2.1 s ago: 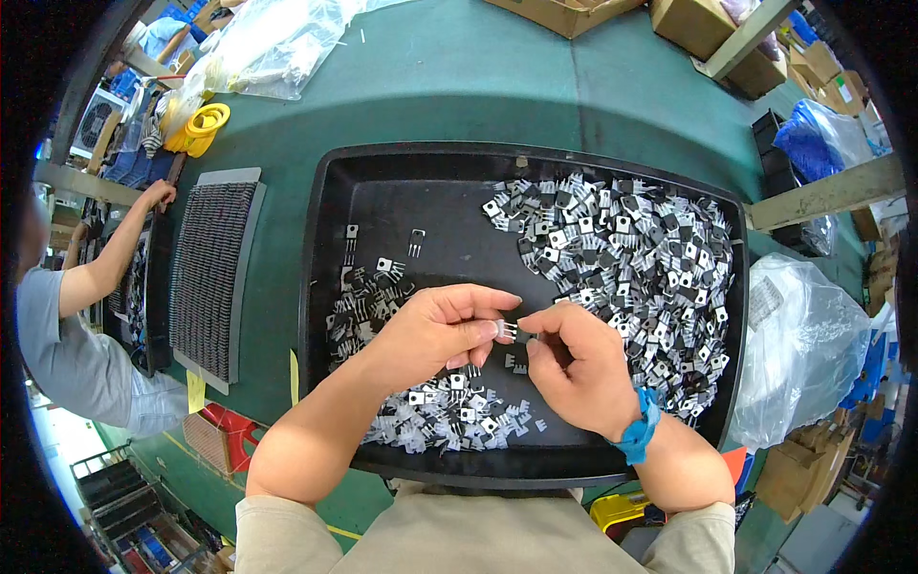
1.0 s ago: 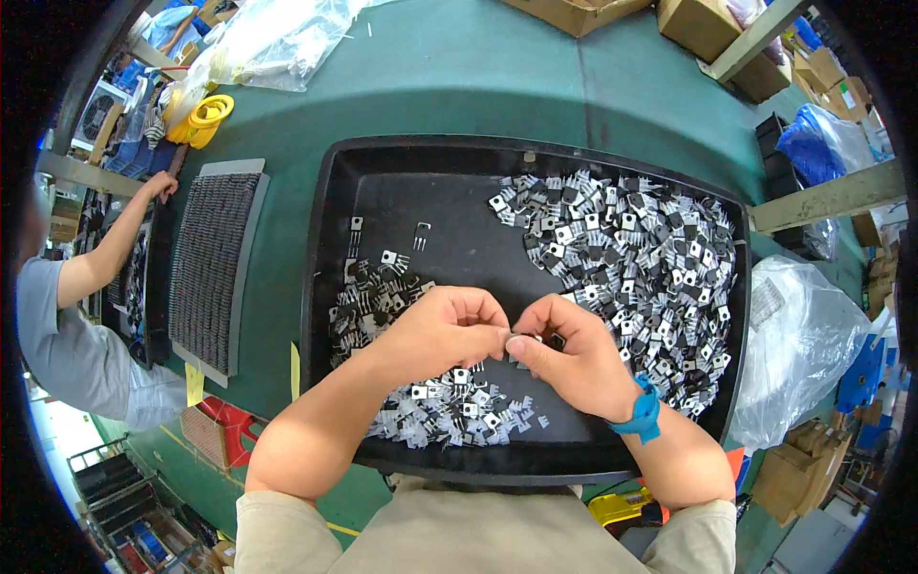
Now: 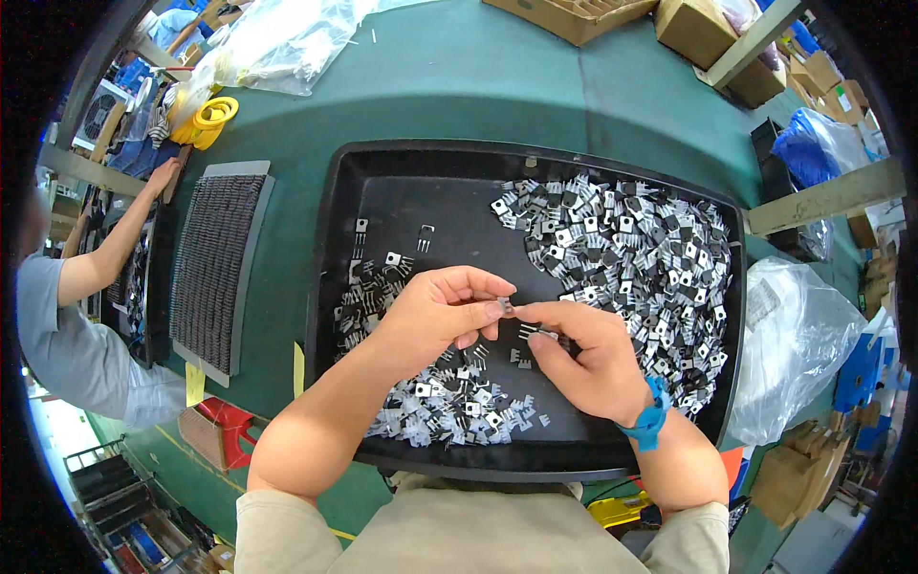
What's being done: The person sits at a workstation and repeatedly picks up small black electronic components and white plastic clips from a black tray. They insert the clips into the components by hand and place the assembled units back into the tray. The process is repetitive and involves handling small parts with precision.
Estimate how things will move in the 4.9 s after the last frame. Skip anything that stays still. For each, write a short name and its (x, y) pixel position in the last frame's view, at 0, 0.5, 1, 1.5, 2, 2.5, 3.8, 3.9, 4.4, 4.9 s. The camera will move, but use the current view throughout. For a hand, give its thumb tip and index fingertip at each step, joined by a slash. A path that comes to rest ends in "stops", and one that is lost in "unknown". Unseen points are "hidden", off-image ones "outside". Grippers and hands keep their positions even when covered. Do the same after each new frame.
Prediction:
white plastic clip: (505, 306) (513, 314) (515, 320) (517, 336) (512, 332) hidden hidden hidden hidden hidden
white plastic clip: hidden hidden hidden hidden hidden (472, 288) (507, 321) stops
left hand: (497, 309)/(508, 295) (507, 314)/(513, 320) (508, 319)/(513, 328) (511, 326)/(514, 334) (507, 329)/(508, 331) (475, 287)/(486, 269) (509, 331)/(510, 325) (506, 334)/(508, 327) (505, 331)/(509, 325) (507, 331)/(505, 334)
right hand: (539, 342)/(526, 317) (544, 338)/(543, 316) (543, 337)/(538, 318) (539, 340)/(532, 326) (526, 338)/(521, 317) (487, 373)/(479, 357) (542, 332)/(533, 313) (539, 334)/(530, 316) (536, 333)/(529, 319) (552, 297)/(534, 304)

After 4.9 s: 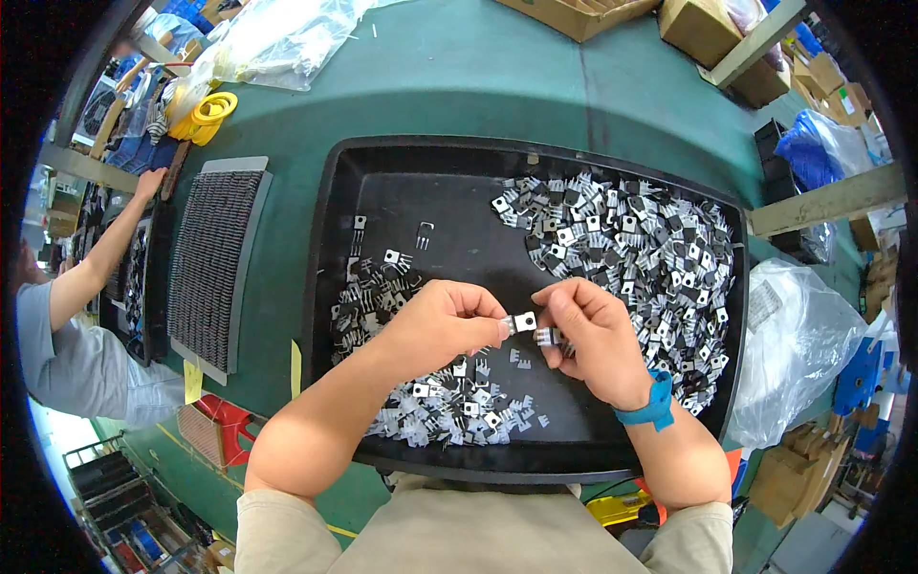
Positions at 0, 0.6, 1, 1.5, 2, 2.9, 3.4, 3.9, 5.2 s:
black three-pin transistor: hidden hidden hidden (516, 329) (541, 320) (530, 319) (525, 325) (536, 321) (536, 316)
white plastic clip: hidden (480, 284) (472, 283) (490, 297) (509, 312) (513, 319) (511, 325) (509, 324) (513, 316)
left hand: (507, 332)/(504, 334) (488, 291)/(505, 268) (481, 291)/(498, 279) (509, 318)/(522, 322) (503, 311)/(511, 304) (517, 332)/(529, 310) (507, 322)/(508, 329) (507, 321)/(507, 332) (508, 313)/(510, 325)
right hand: (552, 297)/(534, 304) (487, 384)/(486, 371) (506, 386)/(512, 375) (528, 334)/(520, 317) (541, 325)/(544, 314) (533, 326)/(534, 317) (527, 329)/(525, 318) (539, 320)/(536, 314) (536, 322)/(537, 313)

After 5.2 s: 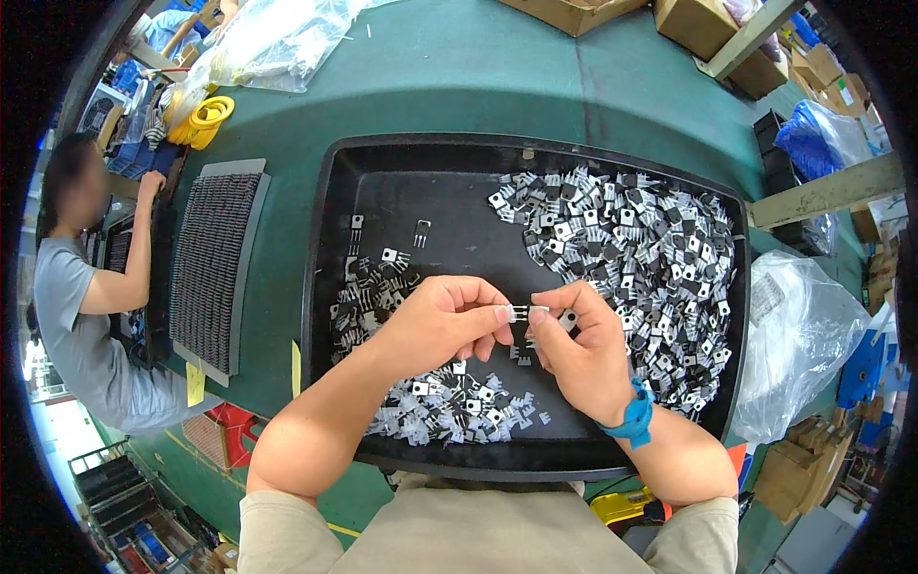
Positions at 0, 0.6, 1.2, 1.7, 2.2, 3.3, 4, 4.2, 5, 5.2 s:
white plastic clip: hidden hidden (473, 280) (483, 278) hidden (499, 313) (511, 328) (514, 331) hidden hidden
left hand: (506, 310)/(508, 322) (506, 327)/(504, 332) (482, 288)/(494, 269) (488, 286)/(500, 277) (518, 321)/(515, 329) (512, 326)/(515, 317) (508, 331)/(506, 335) (508, 336)/(509, 338) (494, 298)/(508, 282) (496, 303)/(509, 287)
right hand: (534, 319)/(535, 310) (523, 327)/(519, 318) (502, 354)/(492, 345) (499, 397)/(499, 390) (515, 334)/(524, 325) (540, 332)/(531, 312) (530, 325)/(527, 321) (527, 318)/(526, 318) (521, 418)/(512, 406) (520, 387)/(520, 375)

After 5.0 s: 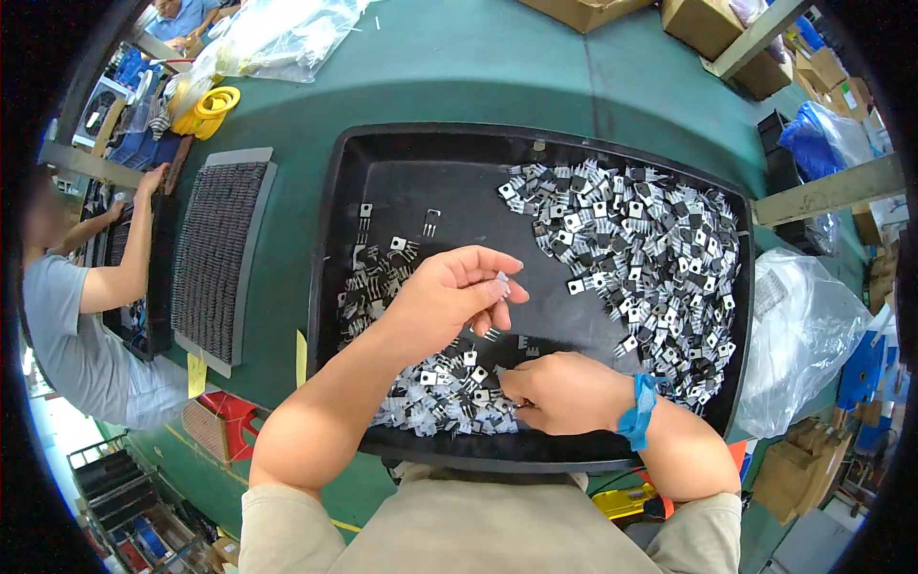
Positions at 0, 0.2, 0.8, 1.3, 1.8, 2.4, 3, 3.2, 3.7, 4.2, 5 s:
black three-pin transistor: hidden (528, 368) (528, 306) (525, 311) (528, 313) (532, 316) hidden hidden hidden hidden hidden
white plastic clip: (502, 283) (507, 290) (510, 308) (512, 312) (512, 317) (518, 318) hidden hidden hidden hidden hidden
black three-pin transistor: hidden hidden hidden hidden hidden hidden hidden hidden (514, 380) (551, 304) (551, 307)
white plastic clip: hidden hidden hidden hidden hidden hidden hidden (492, 276) (498, 280) (506, 290) (522, 303)
left hand: (504, 286)/(517, 271) (506, 292)/(519, 276) (518, 319)/(517, 312) (517, 323)/(518, 315) (515, 326)/(516, 318) (514, 320)/(513, 320) (494, 291)/(507, 285) (493, 282)/(508, 268) (502, 287)/(511, 270) (508, 299)/(518, 285) (519, 307)/(523, 311)
right hand: (528, 408)/(520, 397) (530, 375)/(530, 364) (550, 325)/(537, 305) (549, 326)/(536, 306) (544, 330)/(528, 313) (541, 320)/(534, 305) (533, 317)/(535, 318) (517, 376)/(512, 366) (521, 393)/(524, 372) (548, 325)/(543, 289) (562, 316)/(552, 296)

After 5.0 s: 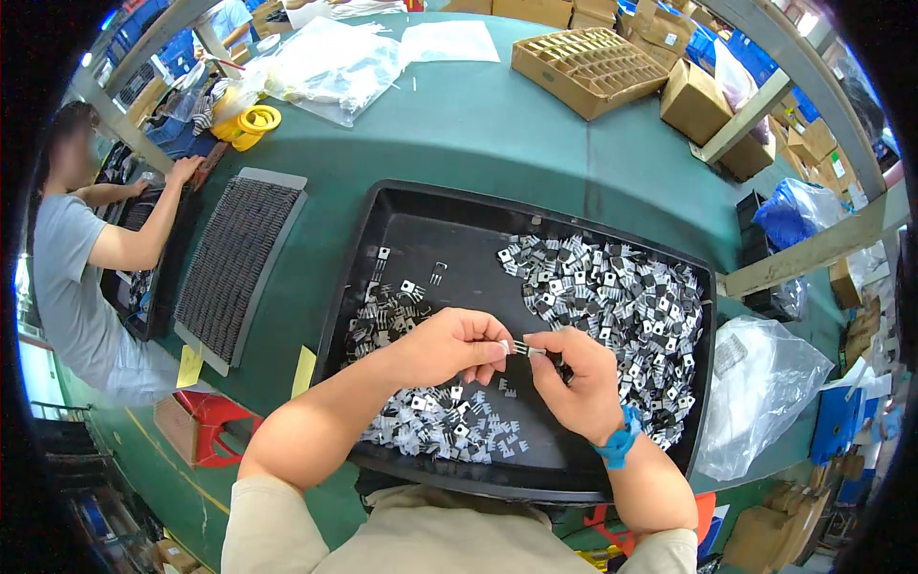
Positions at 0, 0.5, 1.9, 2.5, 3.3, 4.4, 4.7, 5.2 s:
left hand: (505, 349)/(508, 354) (506, 352)/(509, 356) outside outside (385, 558)/(387, 551) (340, 492)/(343, 486) (345, 491)/(350, 486) (319, 427)/(336, 418)
right hand: (540, 358)/(534, 341) (533, 362)/(527, 347) (535, 304)/(532, 294) (472, 322)/(470, 297) (375, 432)/(348, 425) (366, 438)/(369, 431) (368, 434)/(371, 426) (386, 412)/(374, 401)

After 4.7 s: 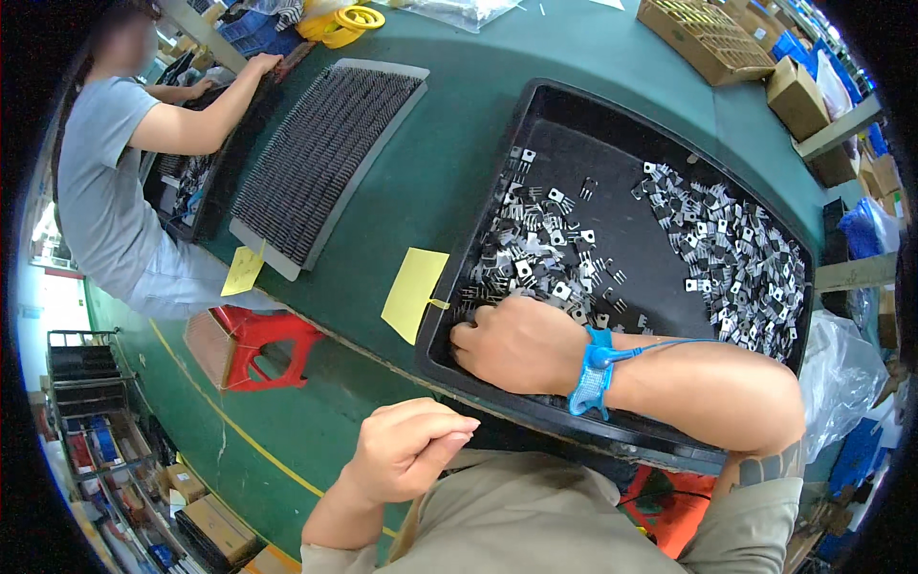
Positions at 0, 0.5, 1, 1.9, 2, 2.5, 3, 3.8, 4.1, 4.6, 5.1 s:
handful of white plastic clips: hidden (520, 320) (527, 316) (470, 301) (470, 301) (508, 293) (536, 309) (635, 270) (636, 293) (638, 318) (639, 295)
black three-pin transistor: hidden hidden hidden hidden hidden hidden hidden hidden (685, 290) (679, 309) (689, 298)
left hand: (459, 432)/(467, 425) (447, 342)/(469, 333) (517, 252)/(554, 287) (492, 255)/(509, 261) (494, 253)/(509, 260) (524, 243)/(539, 271) (563, 277)/(563, 293) (664, 258)/(670, 259) (660, 266)/(662, 289) (663, 285)/(661, 312) (663, 277)/(661, 287)
right hand: (484, 362)/(487, 353) (533, 331)/(521, 316) (556, 319)/(536, 292) (483, 350)/(488, 345) (483, 350)/(489, 345) (578, 319)/(574, 304) (606, 341)/(607, 329) (653, 332)/(647, 315) (692, 299)/(696, 286) (675, 317)/(688, 306) (678, 309)/(691, 286)

